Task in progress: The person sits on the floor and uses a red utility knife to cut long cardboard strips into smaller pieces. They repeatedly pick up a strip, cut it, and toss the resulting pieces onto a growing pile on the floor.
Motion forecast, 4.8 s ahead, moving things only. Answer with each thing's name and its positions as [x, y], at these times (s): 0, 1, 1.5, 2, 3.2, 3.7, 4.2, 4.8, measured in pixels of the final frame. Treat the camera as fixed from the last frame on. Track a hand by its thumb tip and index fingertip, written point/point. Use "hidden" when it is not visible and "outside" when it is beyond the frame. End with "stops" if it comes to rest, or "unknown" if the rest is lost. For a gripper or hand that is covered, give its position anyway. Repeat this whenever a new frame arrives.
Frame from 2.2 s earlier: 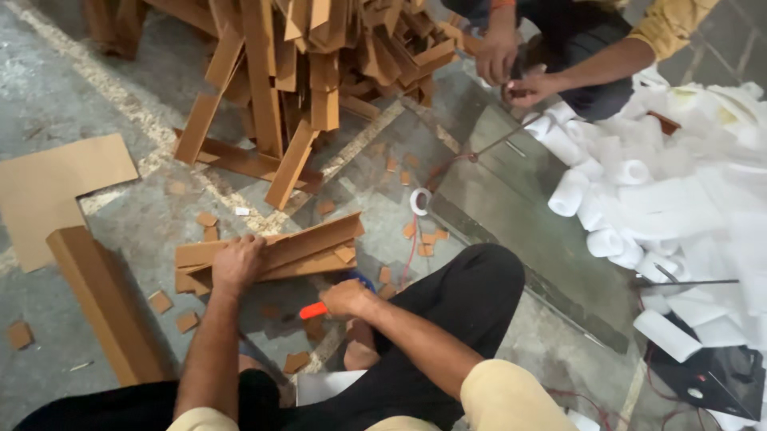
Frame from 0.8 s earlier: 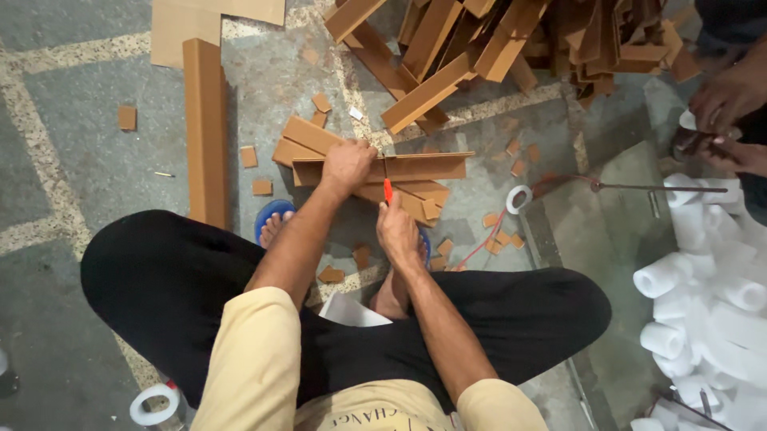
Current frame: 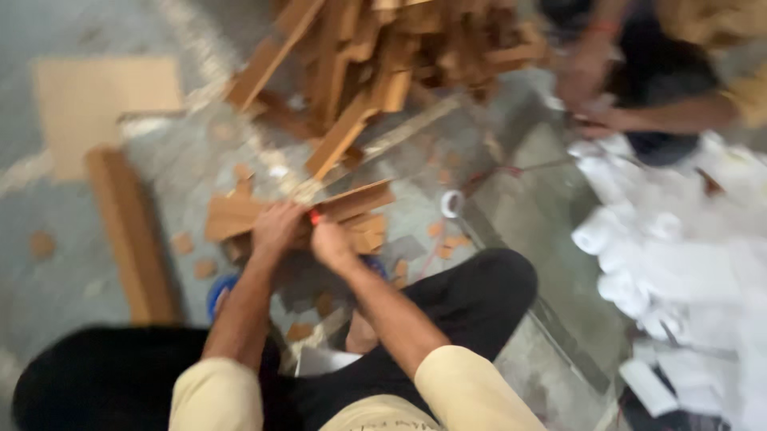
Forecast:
red utility knife: [316, 219] [337, 238] [333, 242] [329, 223] [325, 263] stops
brown angled cardboard strip: [318, 210] [315, 218] [315, 225] [318, 223] [292, 166] [383, 200] [384, 203] [353, 198]
left hand: [300, 216]/[306, 206] [305, 217]/[305, 212] [306, 220]/[307, 216] [312, 224]/[315, 213] [297, 241]/[301, 220] [371, 211]/[361, 204] [379, 207]/[373, 209] [362, 187]/[365, 199]
right hand: [322, 226]/[326, 226] [335, 251]/[344, 244] [332, 254]/[344, 248] [332, 232]/[334, 228] [331, 171]/[319, 168] [376, 200]/[374, 196] [380, 211]/[376, 211] [373, 193]/[362, 198]

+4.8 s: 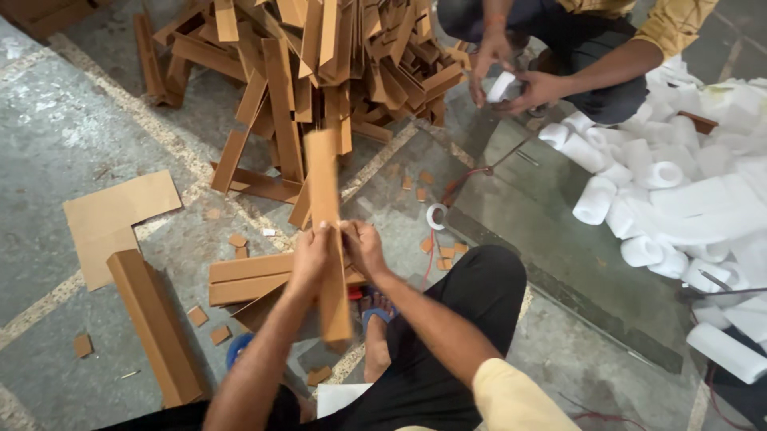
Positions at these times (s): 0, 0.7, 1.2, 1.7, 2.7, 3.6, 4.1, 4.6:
brown angled cardboard strip: [327, 233] [285, 196] [421, 10] [419, 107] stops
notched cardboard template strip: [266, 309] [266, 309] [266, 309] [267, 295] [258, 304] [260, 299] [271, 290] [247, 298]
brown angled cardboard strip: hidden hidden hidden [148, 326] [288, 267] [278, 283] [293, 274] [279, 281]
left hand: [328, 221]/[337, 231] [276, 203]/[284, 197] [227, 216]/[210, 197] [177, 364]/[150, 376] [256, 283]/[261, 270] [192, 316]/[186, 314] [206, 301]/[198, 289] [264, 277]/[267, 272]
right hand: [341, 223]/[336, 231] [304, 276]/[305, 252] [415, 92]/[413, 91] [334, 268]/[331, 256] [327, 262]/[309, 260] [353, 249]/[357, 238] [373, 242]/[373, 236] [341, 264]/[337, 252]

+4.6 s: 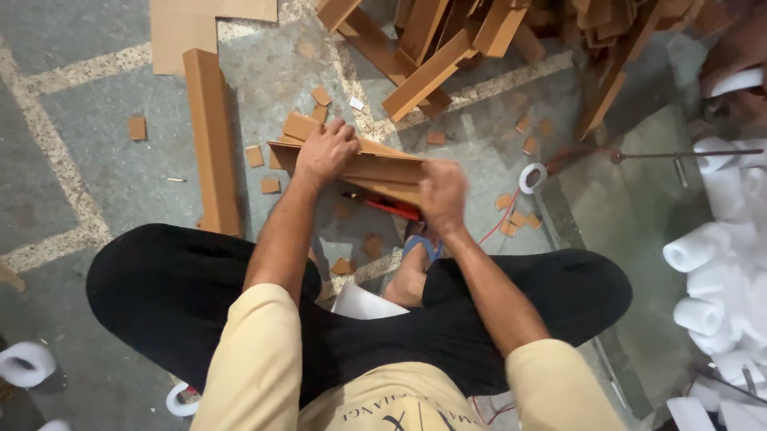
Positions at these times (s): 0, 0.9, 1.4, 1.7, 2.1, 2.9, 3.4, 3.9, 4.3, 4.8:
red utility knife: [391, 207] [384, 198] [383, 177] [382, 176] [379, 170] [393, 170] [392, 173] [385, 148] [378, 213] [395, 197]
brown angled cardboard strip: [357, 164] [360, 163] [374, 155] [376, 153] [373, 153] [372, 152] [374, 156] [369, 149] [369, 156] [376, 158]
left hand: [344, 151]/[348, 148] [349, 154]/[349, 151] [358, 147]/[359, 144] [359, 147]/[360, 144] [360, 150]/[362, 144] [362, 150]/[369, 137] [369, 149]/[370, 144] [370, 154]/[371, 143] [365, 153]/[368, 147] [362, 173]/[374, 154]
right hand: [425, 182]/[429, 168] [387, 210]/[386, 192] [380, 187]/[391, 173] [379, 187]/[390, 177] [378, 183]/[389, 181] [388, 183]/[400, 180] [388, 182]/[401, 179] [387, 159]/[394, 156] [382, 225]/[389, 219] [394, 151]/[390, 140]

